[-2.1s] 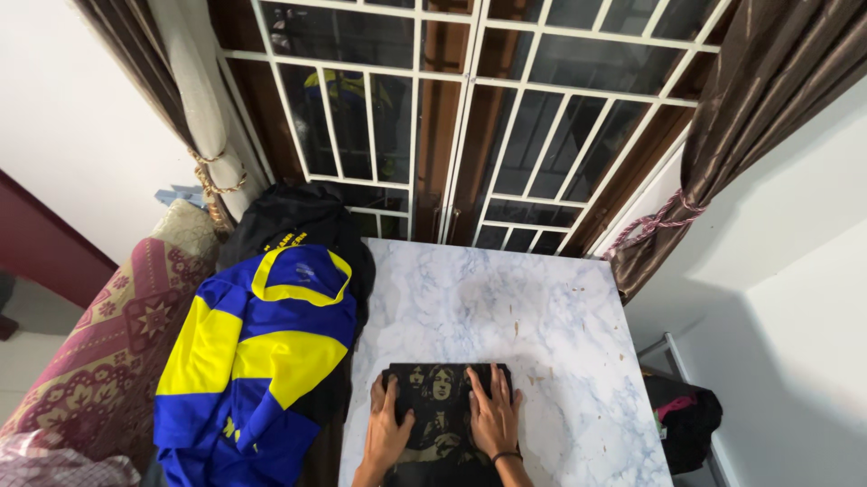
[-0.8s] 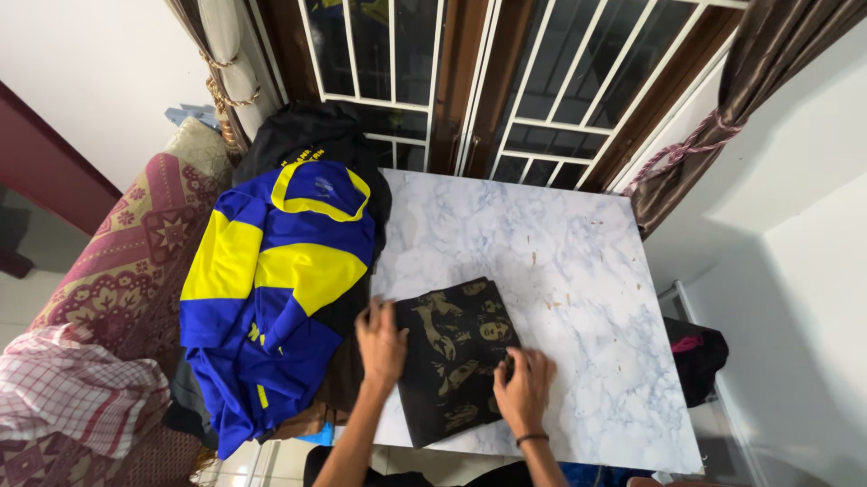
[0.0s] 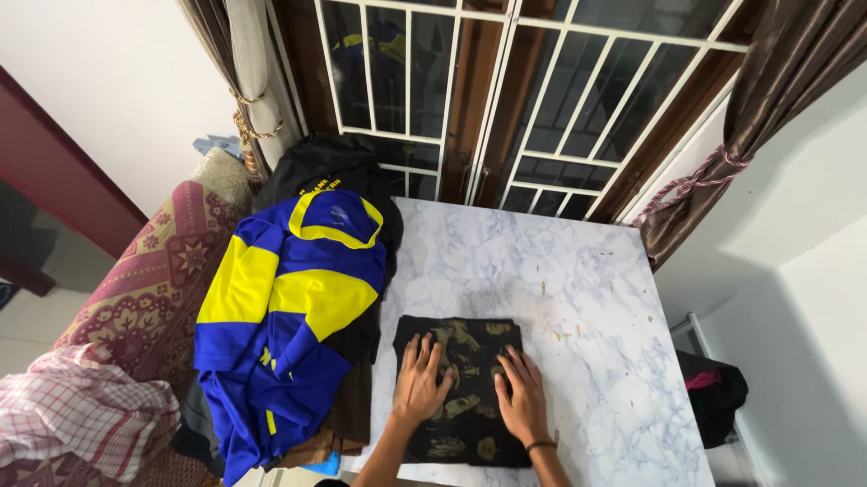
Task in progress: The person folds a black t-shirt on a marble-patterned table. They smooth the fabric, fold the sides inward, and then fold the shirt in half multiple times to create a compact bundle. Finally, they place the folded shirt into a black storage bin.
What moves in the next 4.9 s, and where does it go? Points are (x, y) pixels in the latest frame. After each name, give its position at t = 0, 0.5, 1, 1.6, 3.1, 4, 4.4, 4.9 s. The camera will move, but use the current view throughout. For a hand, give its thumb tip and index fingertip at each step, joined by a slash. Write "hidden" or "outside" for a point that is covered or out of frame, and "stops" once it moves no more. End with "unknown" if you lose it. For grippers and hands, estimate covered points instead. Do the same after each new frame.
black Deep Purple t-shirt: (463, 390) (464, 392) (463, 394) (484, 366) (505, 348) (498, 359) stops
left hand: (450, 371)/(437, 342) (446, 370)/(430, 347) (425, 390)/(408, 367) (433, 391)/(424, 374) (436, 378)/(428, 381) (487, 383)/(474, 348) (497, 382)/(500, 352) (472, 386)/(468, 358)
right hand: (497, 374)/(501, 356) (502, 382)/(518, 366) (499, 383)/(519, 383) (512, 348)/(531, 315) (548, 415)/(561, 416) (501, 385)/(517, 356) (501, 380)/(506, 355) (515, 395)/(521, 369)

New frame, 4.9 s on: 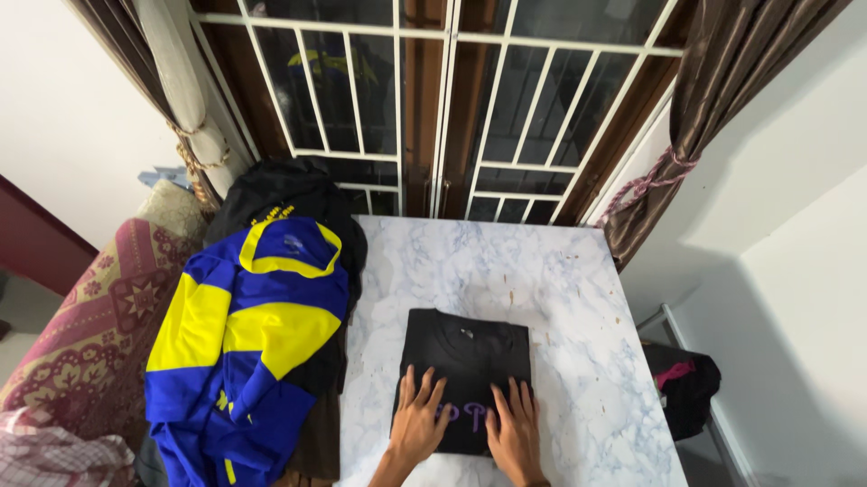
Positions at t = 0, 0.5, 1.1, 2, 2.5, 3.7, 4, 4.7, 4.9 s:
left hand: (446, 408)/(440, 379) (438, 414)/(436, 386) (438, 419)/(436, 388) (444, 425)/(436, 393) (444, 435)/(437, 404) (444, 369)/(428, 340) (444, 365)/(425, 334) (464, 364)/(461, 337) (460, 362)/(457, 345)
right hand: (491, 412)/(496, 385) (517, 421)/(513, 407) (543, 403)/(525, 403) (489, 412)/(492, 378) (492, 412)/(493, 380) (487, 373)/(498, 342) (480, 368)/(499, 338) (470, 360)/(472, 334) (467, 360)/(473, 335)

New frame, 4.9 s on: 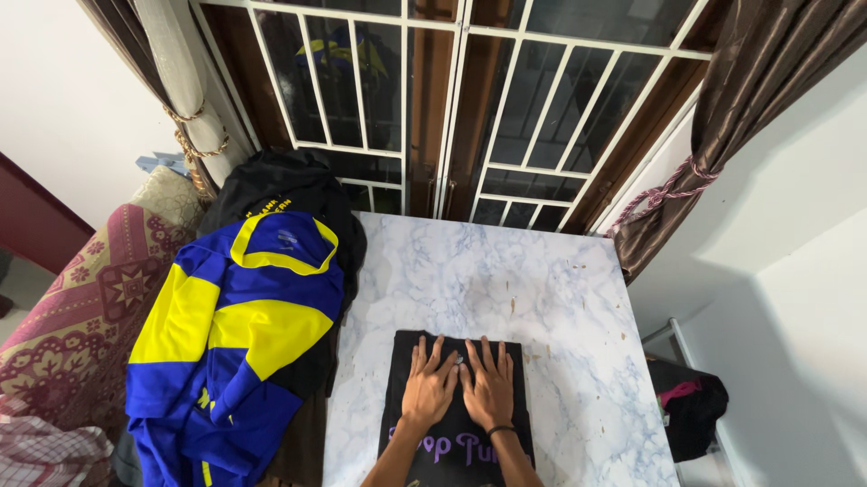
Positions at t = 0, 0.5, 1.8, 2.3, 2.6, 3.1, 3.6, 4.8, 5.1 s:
left hand: (455, 369)/(453, 351) (451, 370)/(449, 349) (449, 441)/(439, 405) (452, 427)/(437, 395) (461, 432)/(453, 401) (432, 429)/(430, 397) (411, 441)/(397, 412) (397, 451)/(390, 453) (395, 453)/(397, 430)
right hand: (463, 366)/(469, 341) (457, 368)/(467, 340) (467, 434)/(474, 403) (469, 429)/(476, 401) (470, 423)/(472, 399) (488, 432)/(494, 401) (490, 416)/(492, 394) (403, 334)/(412, 324) (426, 360)/(427, 347)

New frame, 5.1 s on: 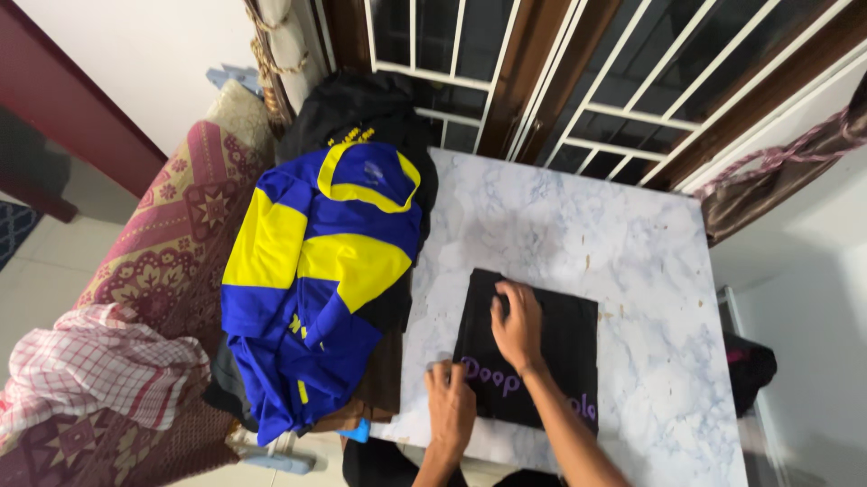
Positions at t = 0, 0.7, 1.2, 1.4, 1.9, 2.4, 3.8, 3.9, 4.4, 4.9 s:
left hand: (460, 383)/(463, 362) (520, 360)/(508, 325) (516, 322)/(497, 289) (517, 305)/(496, 267) (514, 302)/(488, 263) (516, 301)/(489, 264) (529, 306)/(532, 279) (530, 306)/(532, 280) (510, 305)/(491, 271) (514, 290)/(495, 255)
right hand: (497, 299)/(500, 286) (553, 359)/(559, 337) (551, 322)/(568, 297) (555, 318)/(577, 293) (552, 312)/(589, 287) (552, 312)/(576, 286) (534, 308)/(539, 281) (534, 309)/(539, 282) (548, 320)/(567, 296) (552, 303)/(570, 278)

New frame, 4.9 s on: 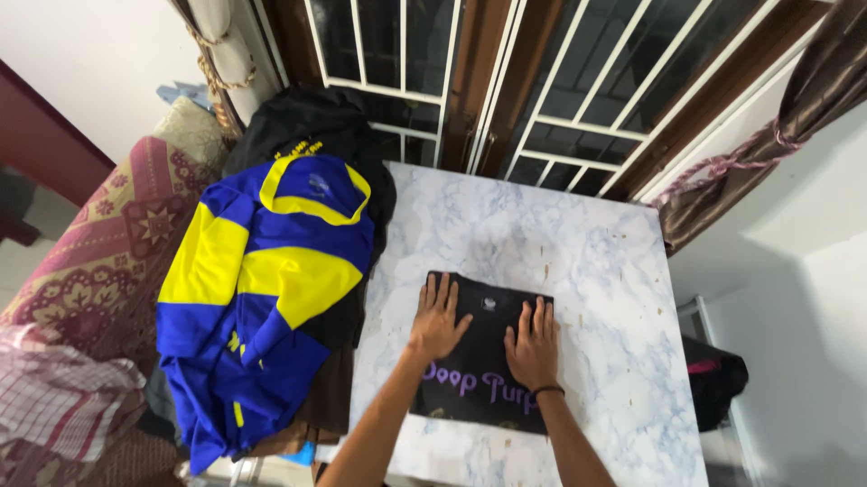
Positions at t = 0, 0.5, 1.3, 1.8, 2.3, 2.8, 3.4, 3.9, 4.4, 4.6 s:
left hand: (471, 316)/(453, 280) (479, 365)/(482, 334) (471, 374)/(457, 350) (443, 386)/(441, 357) (444, 382)/(441, 355) (426, 372)/(418, 349) (422, 374)/(412, 352) (407, 367)/(407, 354) stops
right hand: (510, 328)/(527, 302) (487, 361)/(493, 332) (502, 381)/(511, 361) (516, 397)/(525, 365) (514, 395)/(524, 365) (459, 380)/(452, 356) (425, 301)/(444, 271) (429, 383)/(423, 353) (431, 296)/(442, 269) (421, 322)/(431, 292)

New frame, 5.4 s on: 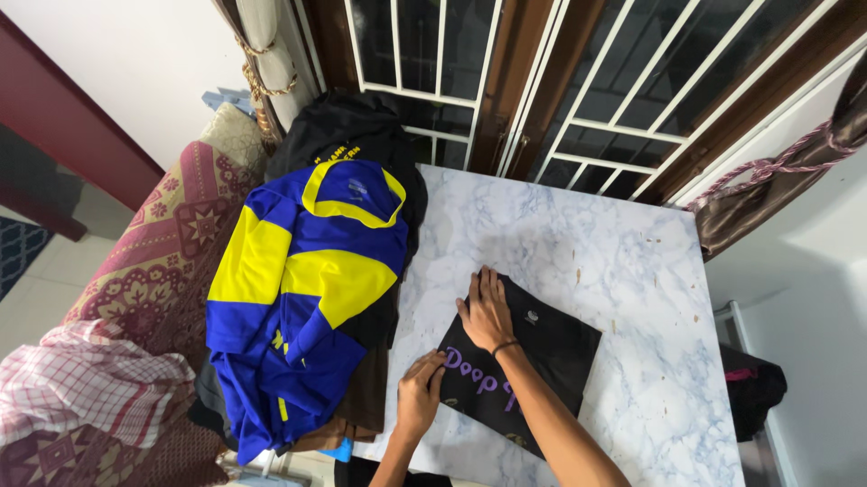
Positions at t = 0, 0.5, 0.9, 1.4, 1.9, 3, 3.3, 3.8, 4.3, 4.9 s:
black Deep Purple t-shirt: (513, 361) (513, 361) (513, 361) (515, 357) (516, 384) (521, 370) stops
left hand: (440, 368)/(442, 359) (433, 369)/(442, 358) (436, 370)/(443, 360) (436, 370)/(444, 362) (449, 425)/(451, 406) (472, 308)/(466, 289) (462, 297)/(464, 284) (462, 300)/(451, 290) (505, 335)/(481, 300) (515, 391)/(501, 354)
right hand: (459, 301)/(476, 275) (458, 348)/(476, 314) (462, 312)/(479, 284) (512, 407)/(528, 375) (561, 413)/(575, 386) (583, 328)/(583, 318) (577, 320)/(579, 315) (581, 320)/(589, 311) (542, 354)/(562, 324) (518, 384)/(532, 352)

